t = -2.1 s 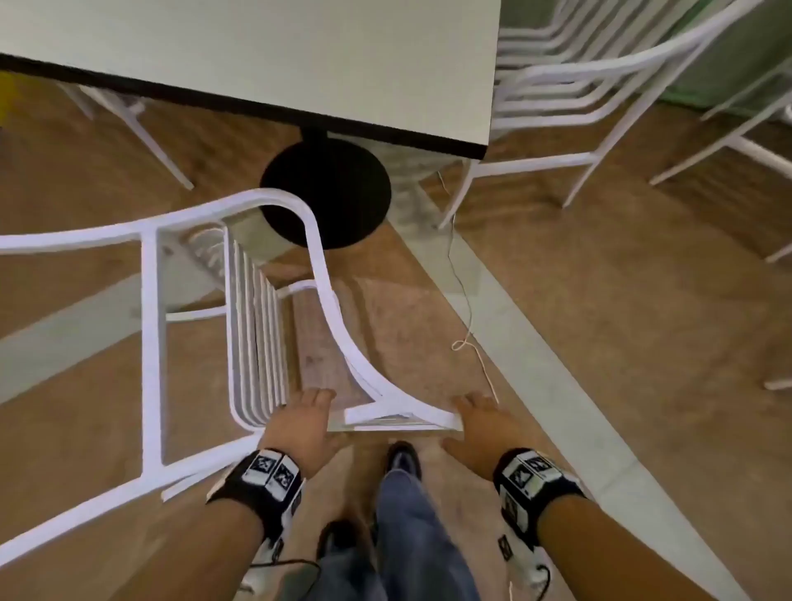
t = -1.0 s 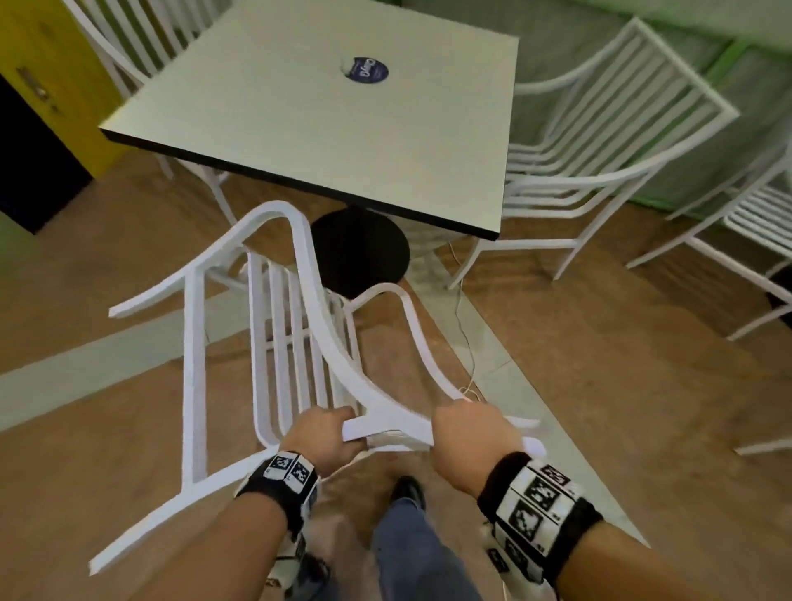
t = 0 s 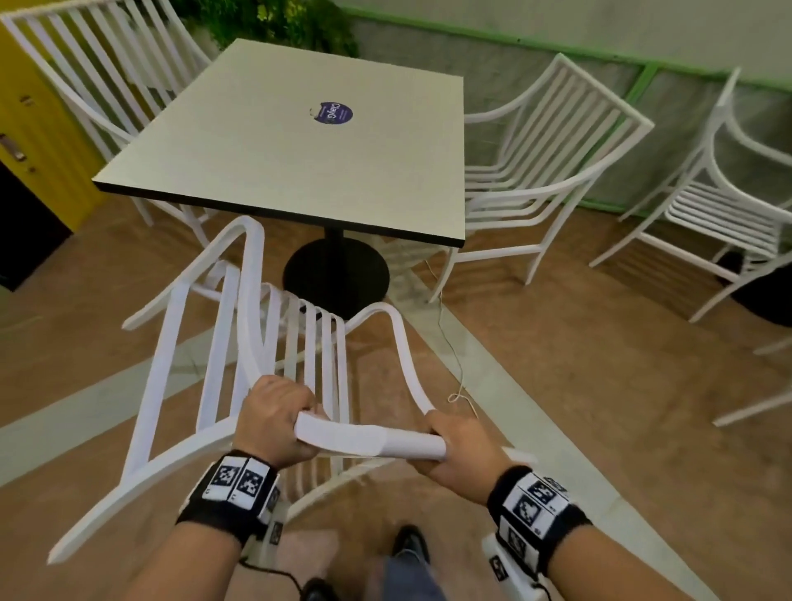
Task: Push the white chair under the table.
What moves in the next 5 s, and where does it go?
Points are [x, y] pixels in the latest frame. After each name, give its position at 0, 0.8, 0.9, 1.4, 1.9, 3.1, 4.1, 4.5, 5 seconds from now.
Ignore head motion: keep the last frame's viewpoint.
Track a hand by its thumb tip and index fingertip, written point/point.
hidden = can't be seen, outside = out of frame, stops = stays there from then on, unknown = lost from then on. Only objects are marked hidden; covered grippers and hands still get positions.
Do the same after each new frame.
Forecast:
white slatted chair: [303, 372] [346, 385] [352, 390] [349, 392] [355, 390] [309, 309] [294, 293] [294, 296] [291, 290]
left hand: [319, 423]/[305, 422] [241, 435]/[233, 434] [231, 452]/[226, 429] [269, 532]/[263, 505] [295, 487]/[283, 475] [205, 328]/[194, 328] [183, 294]/[178, 293] [188, 295]/[182, 295] [167, 311]/[169, 269]
right hand: [410, 460]/[429, 446] [301, 470]/[305, 461] [288, 476]/[289, 464] [280, 499]/[286, 456] [396, 473]/[414, 463] [297, 333]/[313, 332] [269, 304]/[282, 305] [276, 305]/[285, 305] [310, 342]/[312, 303]

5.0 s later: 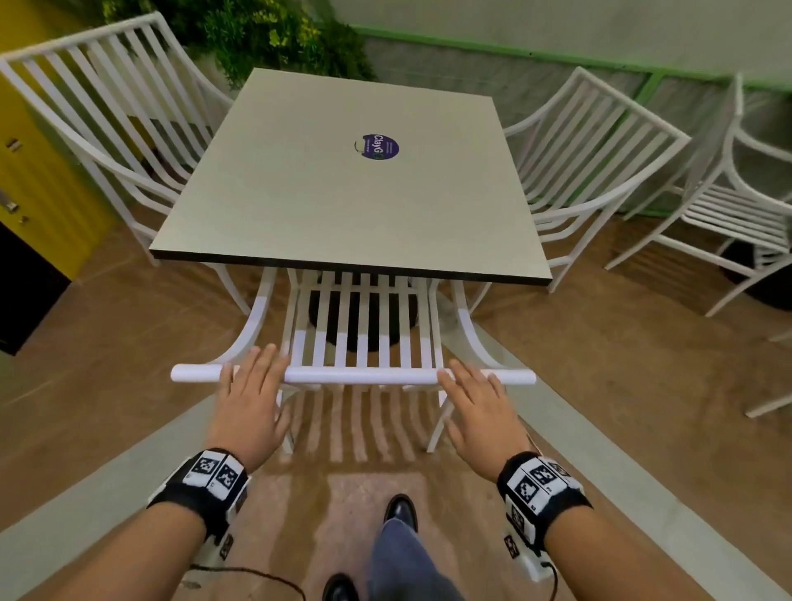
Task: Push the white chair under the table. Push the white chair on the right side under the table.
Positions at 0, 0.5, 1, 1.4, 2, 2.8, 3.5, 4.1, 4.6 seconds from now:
white slatted chair: [361, 341] [426, 312] stops
white slatted chair: [575, 180] [575, 180] [575, 180] [575, 180] [575, 180] [567, 166] [565, 166] [596, 141] [586, 143]

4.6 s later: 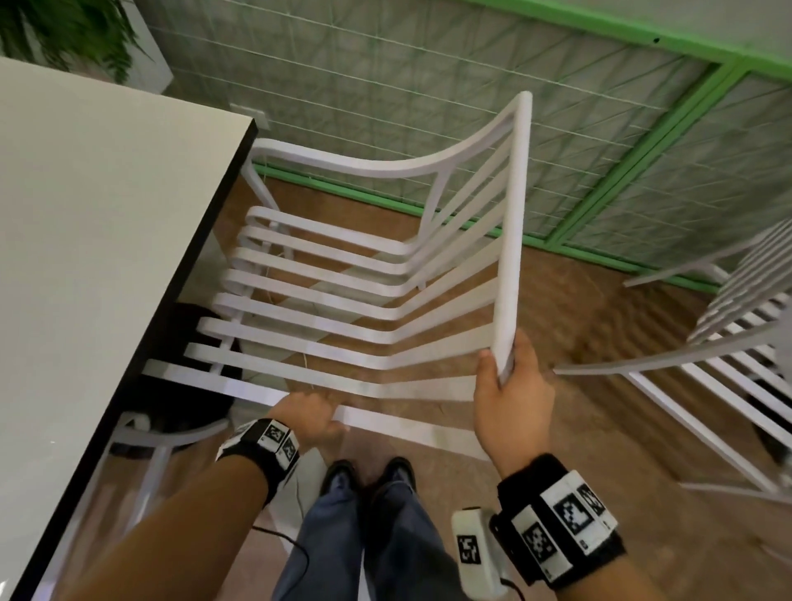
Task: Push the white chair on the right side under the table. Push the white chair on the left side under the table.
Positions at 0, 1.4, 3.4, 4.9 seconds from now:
white slatted chair: [377, 310] [363, 315] [256, 493] hidden
left hand: [348, 419]/[336, 393] [341, 431]/[329, 411] unknown

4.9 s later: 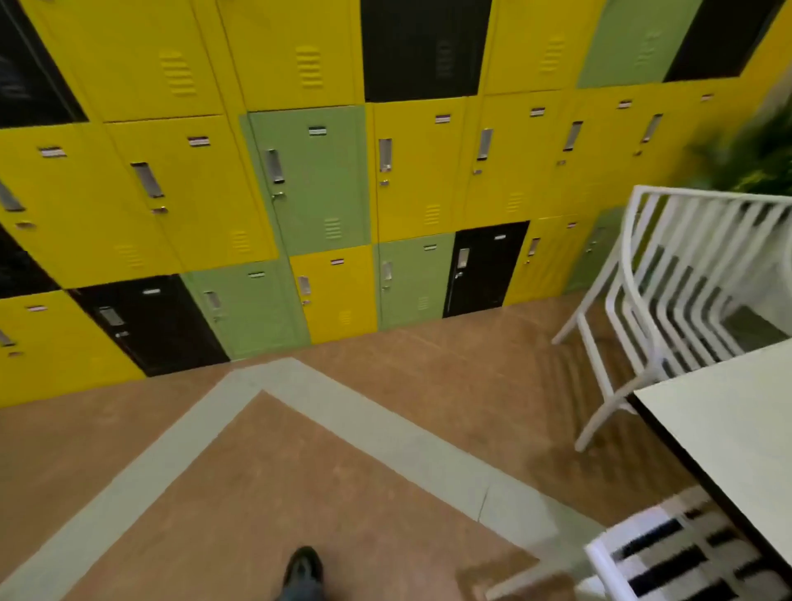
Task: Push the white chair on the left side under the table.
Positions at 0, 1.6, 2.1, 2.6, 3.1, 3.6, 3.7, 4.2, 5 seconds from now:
white slatted chair: [681, 304] hidden [668, 300] [669, 317] [666, 306] [670, 290] [668, 289] [675, 299] [675, 300]

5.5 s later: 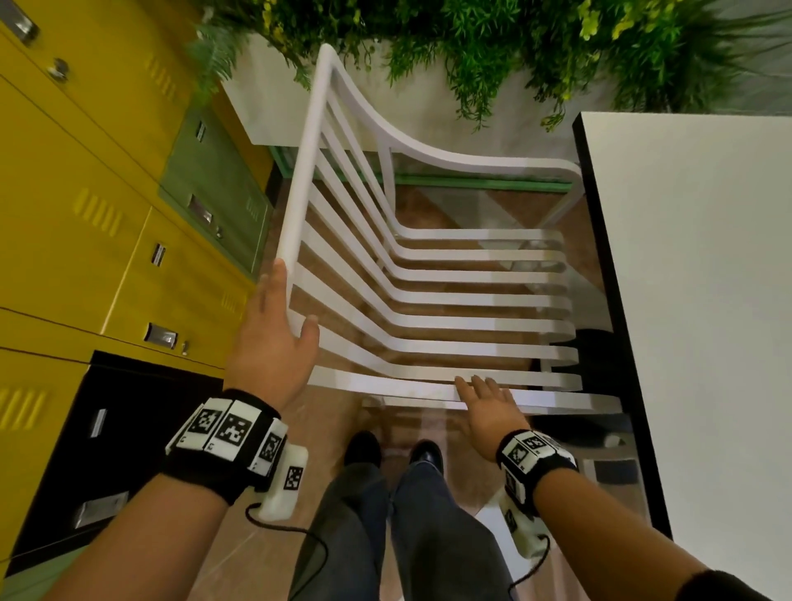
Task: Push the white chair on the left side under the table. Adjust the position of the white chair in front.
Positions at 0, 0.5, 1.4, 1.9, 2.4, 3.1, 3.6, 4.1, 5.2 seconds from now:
white slatted chair: [600, 459] [600, 459] [600, 459] [600, 459] [600, 459] [600, 459] outside outside outside
white slatted chair: [406, 300] [414, 321] stops

